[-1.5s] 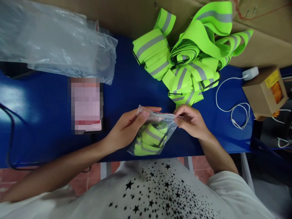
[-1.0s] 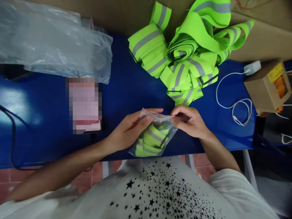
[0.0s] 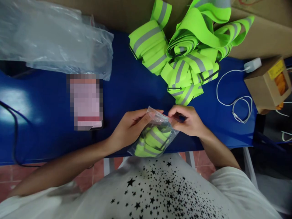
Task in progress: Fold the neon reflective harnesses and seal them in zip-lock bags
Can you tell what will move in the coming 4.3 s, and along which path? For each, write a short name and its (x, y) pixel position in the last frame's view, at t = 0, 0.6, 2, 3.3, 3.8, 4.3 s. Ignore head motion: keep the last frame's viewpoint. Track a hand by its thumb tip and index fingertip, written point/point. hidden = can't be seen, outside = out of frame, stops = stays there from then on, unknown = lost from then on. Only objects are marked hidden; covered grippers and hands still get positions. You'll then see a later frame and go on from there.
clear zip-lock bag with folded neon harness: (154, 136) (154, 141) (218, 102) (230, 88) stops
neon reflective harness with black buckle: (150, 43) (150, 43) (150, 43) (153, 108) (133, 124) (145, 130)
left hand: (156, 113)/(162, 114) (161, 122)/(164, 113) (144, 99)/(155, 82) (142, 96)/(152, 85) (134, 104)/(144, 90) (150, 126)/(159, 119)
right hand: (168, 121)/(170, 121) (166, 123)/(167, 123) (249, 85)/(250, 82) (160, 127)/(169, 114) (131, 168)/(121, 157) (140, 126)/(145, 98)

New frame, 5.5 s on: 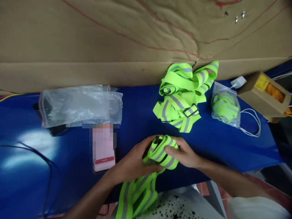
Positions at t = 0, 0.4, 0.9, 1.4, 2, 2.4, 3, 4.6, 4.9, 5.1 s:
neon reflective harness with black buckle: (160, 157) (165, 159) (164, 159) (165, 158) (165, 164) (164, 168) (161, 166) (157, 152) (153, 164) (155, 166)
left hand: (162, 167)/(160, 134) (160, 179)/(165, 140) (162, 176)/(165, 138) (166, 178)/(166, 139) (168, 180)/(166, 142) (168, 179)/(165, 141) (167, 168)/(165, 144) (163, 161)/(158, 129) (164, 166)/(157, 140) (168, 168)/(160, 143)
right hand: (165, 146)/(159, 145) (161, 156)/(156, 157) (162, 145)/(154, 143) (164, 145)/(150, 146) (165, 144)/(150, 148) (165, 142)/(151, 149) (173, 126)/(159, 137) (174, 148)/(175, 121) (162, 169)/(158, 147) (164, 166)/(160, 146)

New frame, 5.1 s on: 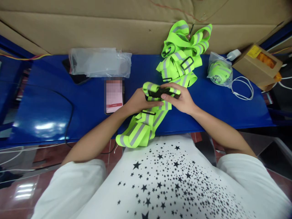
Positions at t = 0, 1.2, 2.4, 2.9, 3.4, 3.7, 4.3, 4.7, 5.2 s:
neon reflective harness with black buckle: (154, 108) (154, 111) (151, 111) (153, 103) (157, 90) (154, 87) (149, 91) (160, 77) (160, 81)
left hand: (165, 104)/(160, 92) (161, 98)/(163, 89) (107, 28)/(105, 33) unknown
right hand: (161, 95)/(159, 88) (162, 98)/(162, 81) (250, 49)/(248, 37) unknown

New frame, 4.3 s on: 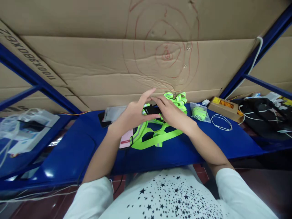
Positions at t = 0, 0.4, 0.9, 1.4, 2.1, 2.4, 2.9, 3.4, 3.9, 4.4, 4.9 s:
neon reflective harness with black buckle: (153, 128) (158, 121) (158, 123) (157, 120) (165, 124) (157, 123) (158, 121) (159, 124) (162, 119) (157, 113) (161, 116)
left hand: (161, 118)/(155, 90) (159, 120)/(157, 91) (158, 104)/(156, 90) (165, 110)/(162, 102) (164, 115)/(175, 114) (153, 103)/(163, 106) (163, 112)/(164, 106) unknown
right hand: (161, 111)/(150, 100) (169, 105)/(160, 90) (162, 105)/(158, 102) (158, 101)/(158, 100) (169, 107)/(163, 99) (169, 109)/(157, 109) (163, 112)/(157, 101) (165, 116)/(154, 106) (162, 110)/(158, 101) (161, 111)/(154, 99) (158, 102)/(156, 94)

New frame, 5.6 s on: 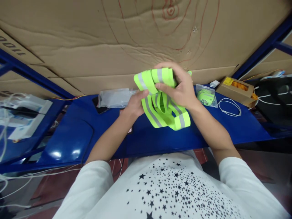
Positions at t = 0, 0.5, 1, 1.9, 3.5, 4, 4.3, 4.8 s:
neon reflective harness with black buckle: (161, 96) (159, 94) (162, 99) (161, 94) hidden (172, 108) (173, 106) (179, 99)
empty clear zip-lock bag: hidden hidden hidden hidden hidden (120, 97) (119, 97) (141, 92)
left hand: (151, 89)/(157, 83) (150, 84)/(163, 84) (154, 88)/(159, 83) (152, 83)/(165, 88) (123, 118)/(125, 114) (106, 100)/(98, 94) (109, 98)/(100, 96) (148, 108)/(156, 101)
right hand: (155, 84)/(153, 68) (157, 81)/(159, 63) (164, 105)/(159, 92) (159, 96)/(154, 81) unknown

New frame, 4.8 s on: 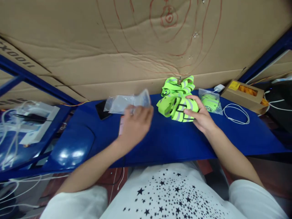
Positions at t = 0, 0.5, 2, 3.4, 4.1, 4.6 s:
neon reflective harness with black buckle: (179, 108) (188, 109) (183, 116) (188, 112) (187, 112) (179, 116)
empty clear zip-lock bag: (139, 102) (162, 122) (162, 122) (157, 123) (160, 117) (154, 119)
left hand: (146, 118)/(155, 110) (169, 107)/(168, 102) (177, 128)/(169, 116) (161, 140)/(170, 115) (171, 134)/(168, 104) (174, 134)/(170, 109)
right hand: (184, 111)/(187, 99) (192, 114)/(196, 99) (182, 119)/(184, 105) (185, 111)/(187, 103) (182, 112)/(186, 104) (176, 122)/(178, 109)

